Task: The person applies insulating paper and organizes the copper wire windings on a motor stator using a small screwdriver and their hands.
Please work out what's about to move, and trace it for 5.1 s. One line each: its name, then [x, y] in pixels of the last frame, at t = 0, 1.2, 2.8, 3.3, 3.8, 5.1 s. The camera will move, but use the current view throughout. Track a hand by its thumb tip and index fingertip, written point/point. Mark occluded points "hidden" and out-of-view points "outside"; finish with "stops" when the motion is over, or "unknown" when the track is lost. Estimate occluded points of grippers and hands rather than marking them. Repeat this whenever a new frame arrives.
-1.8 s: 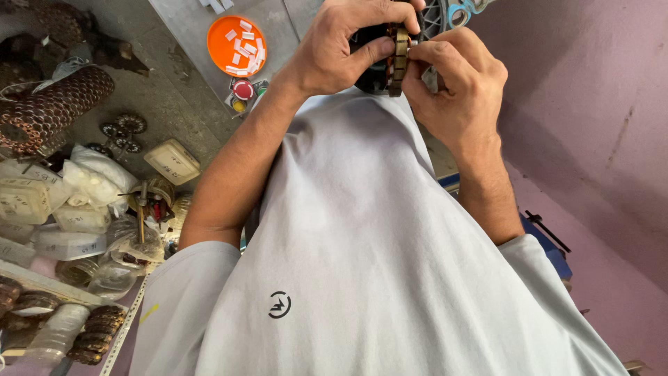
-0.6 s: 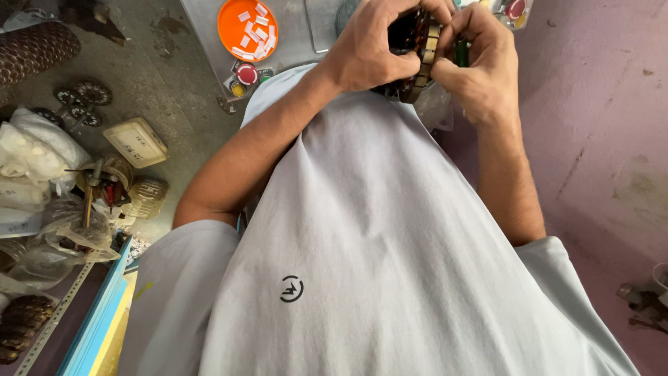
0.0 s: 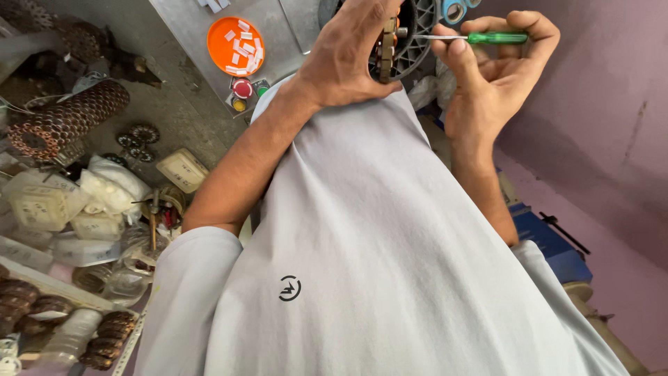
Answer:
copper-wound motor stator with shaft: [388, 44] hidden [408, 29] stops
small green-handled screwdriver: [475, 38] [455, 49] [456, 59] [473, 55] [488, 65] [475, 75]
right hand: [467, 33]/[514, 14] [444, 50]/[468, 63] [434, 51]/[475, 56] [453, 43]/[498, 46] [469, 51]/[519, 58] [450, 71]/[510, 43]

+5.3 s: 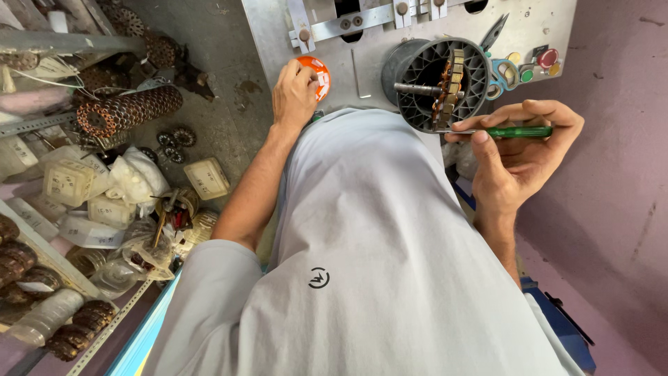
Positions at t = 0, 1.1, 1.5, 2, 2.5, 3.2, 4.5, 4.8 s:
small green-handled screwdriver: [498, 132] [498, 135] [474, 89] [505, 113] [527, 130] [513, 141] [494, 132] [484, 133]
small white insulating paper piece: hidden hidden hidden hidden hidden [473, 109] [462, 99] [461, 96]
left hand: [316, 81]/[313, 79] [328, 66]/[323, 65] [409, 71]/[402, 65] [479, 132]/[482, 99] [493, 126]/[491, 109] [463, 111]/[466, 101] [434, 99]/[466, 68] [440, 101]/[461, 76]
right hand: [477, 125]/[529, 111] [490, 122]/[490, 97] [445, 83]/[446, 68] [479, 88]/[492, 76] [515, 103]/[530, 67] [478, 115]/[487, 107] [462, 102]/[472, 98] [459, 102]/[470, 99]

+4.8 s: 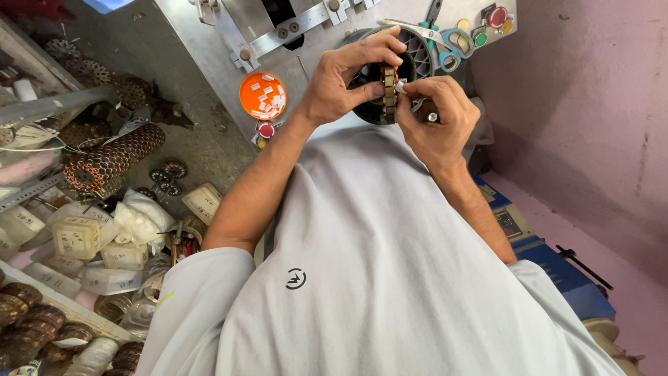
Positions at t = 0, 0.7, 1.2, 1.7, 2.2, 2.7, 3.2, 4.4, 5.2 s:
copper-wound motor stator with shaft: [389, 89] [390, 91] [387, 95] [388, 98] [386, 85] [394, 83] [396, 94] [401, 98] [364, 86]
small green-handled screwdriver: [432, 117] [424, 105] [448, 73] [435, 70] [468, 67] [447, 106] [417, 117] [436, 91] [446, 81]
left hand: [385, 94]/[396, 67] [384, 87]/[397, 67] [384, 99]/[394, 68] [383, 98]/[396, 70] [400, 126]/[397, 27] [384, 94]/[401, 41] [388, 95]/[400, 72] [396, 87]/[409, 70] [246, 91]/[242, 89]
right hand: [402, 91]/[409, 87] [402, 94]/[404, 85] [401, 94]/[405, 80] [399, 96]/[406, 82] [471, 57]/[486, 43] [429, 101]/[474, 101] [409, 109]/[431, 123] [425, 80]/[442, 71] [427, 75]/[467, 61]

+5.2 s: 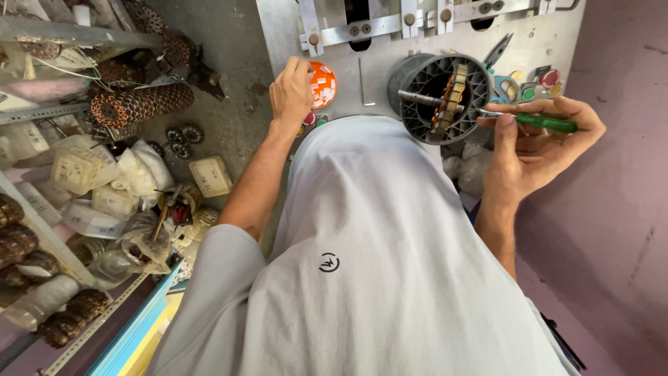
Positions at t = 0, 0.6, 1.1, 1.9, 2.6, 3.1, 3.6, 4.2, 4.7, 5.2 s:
copper-wound motor stator with shaft: [451, 101] [451, 101] [451, 101] [462, 98] [457, 105] [449, 108] [448, 111] stops
small green-handled screwdriver: [525, 119] [510, 132] [499, 143] [481, 142] [489, 126] [511, 109] [509, 113] [499, 109] [493, 106] [492, 111]
small white insulating paper piece: hidden [452, 122] [472, 121] [466, 107] hidden hidden hidden hidden hidden hidden
left hand: [314, 71]/[311, 67] [446, 122]/[444, 113] [454, 121]/[457, 104] [452, 112]/[470, 89] [453, 106]/[469, 93] [450, 114]/[472, 89] [446, 119]/[470, 93] stops
right hand: [508, 108]/[553, 107] [454, 125]/[465, 119] [479, 124]/[489, 118] [465, 113]/[474, 110] [465, 120]/[472, 113] [463, 115]/[474, 110] [464, 118]/[475, 111] [460, 116]/[472, 107] [456, 117]/[473, 105] [459, 112]/[468, 108]

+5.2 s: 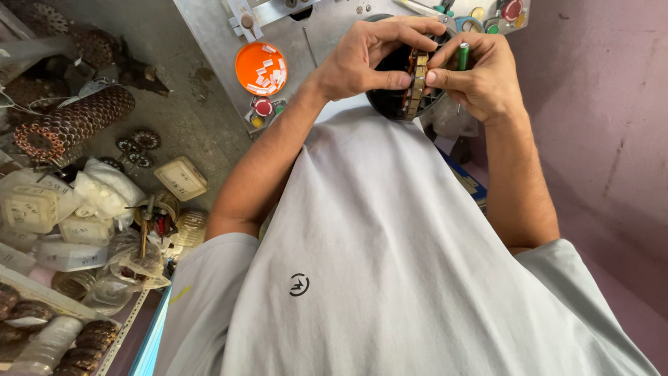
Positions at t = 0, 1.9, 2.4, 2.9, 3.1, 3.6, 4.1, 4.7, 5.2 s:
copper-wound motor stator with shaft: [416, 81] [427, 62] [427, 62] [427, 62] [427, 62] [424, 56] [429, 63] [433, 62] [438, 62]
small green-handled screwdriver: [461, 63] hidden hidden [498, 69] [528, 66] [493, 73] [468, 106] [511, 84] [511, 60]
right hand: [426, 72]/[435, 65] [473, 33]/[457, 43] [472, 38]/[458, 47] [489, 55]/[503, 37] [537, 50]/[567, 37] [468, 68]/[525, 60] [452, 94]/[482, 122] [488, 74]/[528, 94] [485, 52]/[531, 60]

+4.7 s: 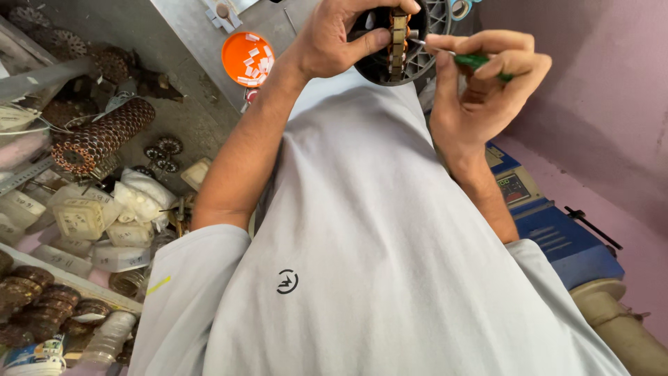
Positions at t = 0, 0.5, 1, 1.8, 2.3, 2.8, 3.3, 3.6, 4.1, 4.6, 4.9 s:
copper-wound motor stator with shaft: [398, 40] [401, 39] [395, 13] [401, 8] stops
small green-handled screwdriver: [467, 60] [466, 32] [459, 28] [478, 2] [509, 5] [426, 76] [424, 69] [432, 85] [448, 80] [433, 69] [444, 61]
small white insulating paper piece: hidden hidden hidden hidden hidden hidden [370, 72] [379, 80] [400, 68] [400, 53] [405, 41]
left hand: [389, 36]/[407, 5] [398, 40]/[411, 12] [368, 20]/outside [240, 40]/[237, 32] [254, 23]/outside [298, 36]/[308, 33] [360, 81]/[348, 67] [368, 83]/[360, 82] [388, 74]/[380, 68] [350, 49]/[339, 48] [244, 50]/[241, 39]
right hand: [443, 49]/[485, 69] [439, 24]/[485, 30] [432, 16]/[473, 25] outside outside [420, 27]/[408, 12] [376, 65]/[393, 58] [382, 70]/[394, 67] [416, 74]/[428, 62] [400, 57]/[409, 50] [411, 44]/[418, 38]

